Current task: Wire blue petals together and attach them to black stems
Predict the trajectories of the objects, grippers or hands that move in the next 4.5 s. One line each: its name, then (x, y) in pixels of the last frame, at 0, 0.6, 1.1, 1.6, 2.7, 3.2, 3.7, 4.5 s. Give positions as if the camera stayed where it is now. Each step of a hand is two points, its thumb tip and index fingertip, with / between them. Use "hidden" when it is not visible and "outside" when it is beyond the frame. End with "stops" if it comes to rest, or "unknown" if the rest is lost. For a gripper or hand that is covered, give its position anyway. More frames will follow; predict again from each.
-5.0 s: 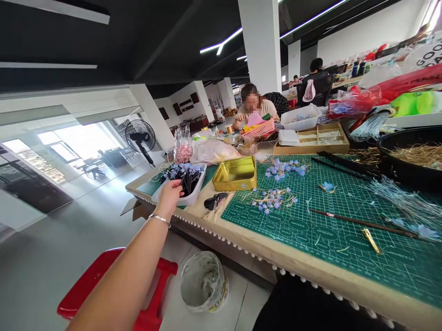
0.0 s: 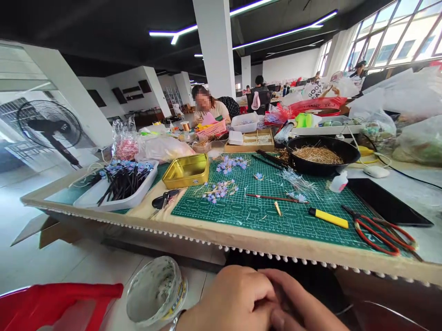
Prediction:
blue petal on a wire: hidden hidden hidden (250, 195) hidden hidden (326, 326) hidden
thin pale binding thread: hidden hidden hidden (301, 265) (304, 276) (304, 273) (337, 298) outside
left hand: (272, 311)/(279, 323) (243, 185)/(240, 180) (221, 160)/(221, 160) (251, 193)/(252, 197) (330, 324)/(310, 313) (287, 290)/(293, 288) (322, 328)/(313, 328) outside

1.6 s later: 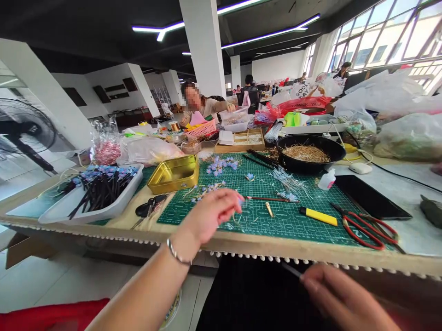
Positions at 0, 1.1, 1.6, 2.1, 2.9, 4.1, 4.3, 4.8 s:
blue petal on a wire: (239, 199) hidden hidden outside hidden outside (301, 305) (314, 323)
thin pale binding thread: (293, 270) (297, 283) (297, 280) (330, 306) outside outside (302, 330) outside
left hand: (239, 197)/(241, 201) outside/(304, 324) (280, 301)/(286, 297) outside outside outside (294, 313)/(293, 325) outside
right hand: (302, 277)/(308, 296) (308, 289)/(301, 292) (312, 297)/(304, 293) (345, 318)/(340, 320) outside unknown

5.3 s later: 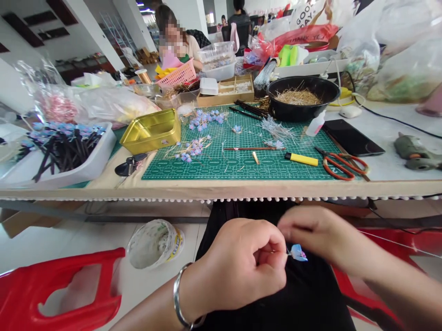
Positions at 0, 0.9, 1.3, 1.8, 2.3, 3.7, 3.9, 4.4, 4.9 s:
blue petal on a wire: (298, 253) (292, 245) (271, 203) (285, 212) (286, 220) hidden (292, 215) (301, 214) (300, 211)
thin pale binding thread: (390, 241) (392, 249) (269, 225) (364, 217) (279, 234) hidden (281, 237) (372, 219) (366, 218)
left hand: (274, 255)/(275, 265) (272, 243)/(277, 255) (262, 215)/(267, 217) (276, 218)/(271, 224) (273, 231)/(270, 234) (286, 243)/(294, 252) (271, 221)/(281, 219) (285, 220)/(284, 227) (289, 239)/(288, 243)
right hand: (284, 236)/(287, 254) (287, 259)/(284, 279) (273, 247)/(273, 264) (279, 211)/(274, 212) (291, 238)/(278, 242) (291, 234)/(290, 251) (281, 252)/(284, 274) (288, 213)/(287, 222) (301, 222)/(295, 228)

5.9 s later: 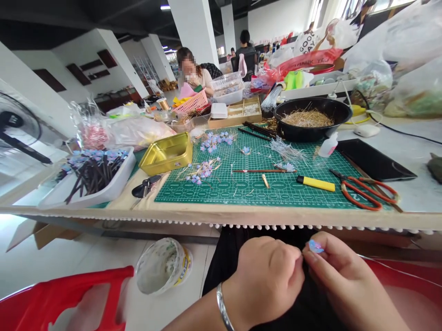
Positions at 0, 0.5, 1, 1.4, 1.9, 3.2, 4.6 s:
blue petal on a wire: (316, 246) (327, 240) (340, 234) (351, 228) (337, 241) (377, 298) (317, 267)
thin pale binding thread: (387, 267) (414, 268) outside outside outside outside (309, 301)
thin pale blue wire sprig: hidden hidden hidden (338, 263) (326, 281) (365, 290) (317, 263)
left hand: (294, 258)/(301, 263) (237, 166)/(232, 165) (239, 149)/(237, 154) (324, 266)/(328, 274) (308, 282)/(316, 297) (339, 308)/(347, 322) (283, 271)/(297, 275)

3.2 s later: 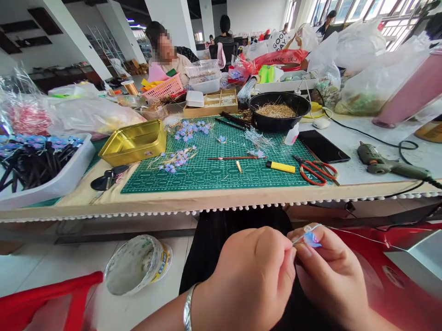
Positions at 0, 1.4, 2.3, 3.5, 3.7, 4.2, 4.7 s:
blue petal on a wire: (311, 239) (271, 225) (286, 223) (292, 232) (293, 233) (283, 219) (281, 221)
thin pale binding thread: (366, 238) (266, 254) (357, 237) (280, 242) (271, 243) (350, 232) (263, 244)
thin pale blue wire sprig: (304, 235) (272, 222) (280, 221) (282, 231) (283, 233) (275, 219) (275, 222)
left hand: (285, 251)/(290, 261) (245, 233)/(256, 234) (264, 229)/(263, 235) (264, 243)/(270, 252) (259, 235)/(267, 236) (261, 226)/(262, 234) (258, 229)/(258, 237)
right hand: (295, 244)/(296, 250) (263, 273)/(267, 299) (271, 222)/(273, 235) (277, 239)/(278, 262) (266, 251)/(270, 273) (271, 218)/(269, 227) (274, 263)/(260, 269)

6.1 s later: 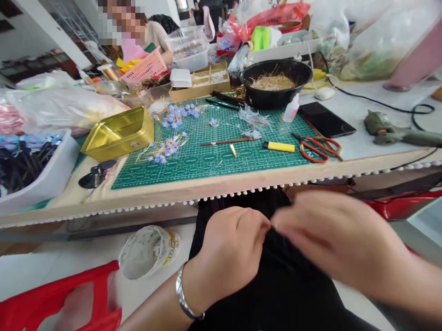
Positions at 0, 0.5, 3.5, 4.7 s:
blue petal on a wire: hidden (271, 203) hidden (302, 193)
thin pale binding thread: hidden (336, 207) hidden (384, 226)
thin pale blue wire sprig: hidden (265, 204) hidden (297, 188)
left hand: (261, 228)/(267, 235) (251, 209)/(254, 216) (218, 122)/(219, 121) (231, 217)/(233, 217)
right hand: (274, 228)/(272, 244) (279, 224)/(268, 226) unknown

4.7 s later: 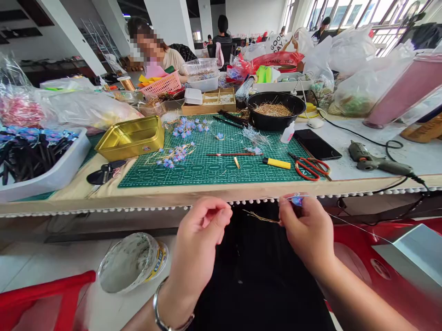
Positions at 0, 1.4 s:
thin pale binding thread: (359, 228) (349, 226)
left hand: (237, 214)/(239, 214) (255, 226)/(251, 231)

